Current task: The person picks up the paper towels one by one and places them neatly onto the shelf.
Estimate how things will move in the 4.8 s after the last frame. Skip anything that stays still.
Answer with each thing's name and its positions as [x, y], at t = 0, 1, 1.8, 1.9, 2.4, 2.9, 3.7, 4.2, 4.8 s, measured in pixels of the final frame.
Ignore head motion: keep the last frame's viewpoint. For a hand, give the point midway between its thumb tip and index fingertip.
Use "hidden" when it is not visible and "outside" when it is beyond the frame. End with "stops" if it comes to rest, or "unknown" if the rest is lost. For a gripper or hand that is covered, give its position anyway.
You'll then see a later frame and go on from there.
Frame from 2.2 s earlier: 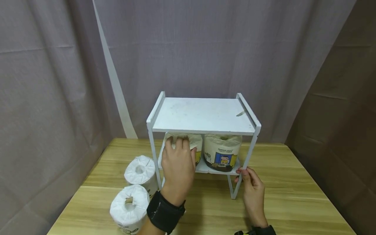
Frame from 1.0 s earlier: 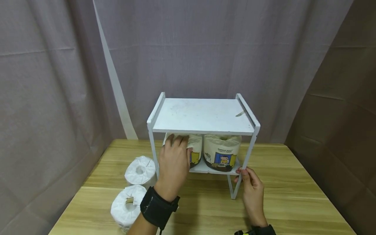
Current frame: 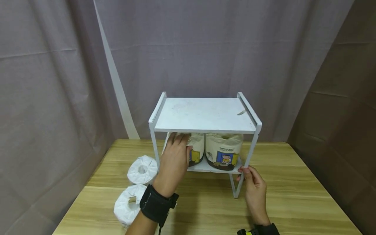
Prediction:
left hand: [197, 140] [196, 143] [196, 146] [197, 147] [195, 149] [189, 156] [180, 171] [176, 178] [167, 190]

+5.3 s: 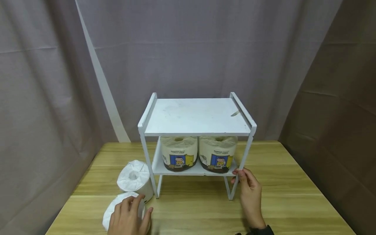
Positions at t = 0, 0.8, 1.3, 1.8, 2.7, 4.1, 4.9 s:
left hand: [154, 201] [147, 204] [146, 209] [147, 208] [147, 208] stops

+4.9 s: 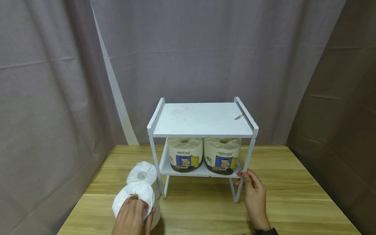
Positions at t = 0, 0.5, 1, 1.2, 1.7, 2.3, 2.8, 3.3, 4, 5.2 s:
white wrapped paper roll: [136, 206] [136, 205] [137, 205] [136, 205] [135, 205] [137, 202] [137, 201] [136, 199] [134, 197] [135, 192]
left hand: [156, 206] [156, 205] [157, 206] [157, 205] [156, 206] [158, 203] [157, 202] [157, 200] [154, 198] [155, 193]

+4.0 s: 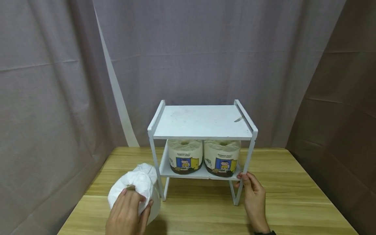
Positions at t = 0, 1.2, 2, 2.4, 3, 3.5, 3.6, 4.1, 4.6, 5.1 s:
white wrapped paper roll: [133, 198] [135, 193] [136, 190] [137, 190] [137, 188] [139, 185] [140, 184] [141, 180] [142, 178] [144, 174]
left hand: [154, 199] [155, 194] [156, 191] [157, 190] [157, 189] [160, 186] [160, 185] [162, 182] [162, 180] [164, 177]

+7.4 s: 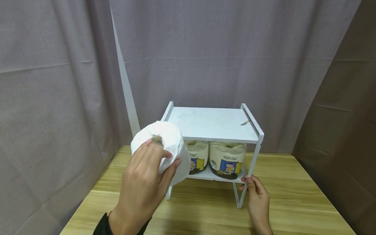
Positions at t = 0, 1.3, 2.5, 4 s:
white wrapped paper roll: [160, 152] [166, 135] [173, 117] [182, 110]
left hand: [181, 158] [186, 139] [194, 120] [202, 105]

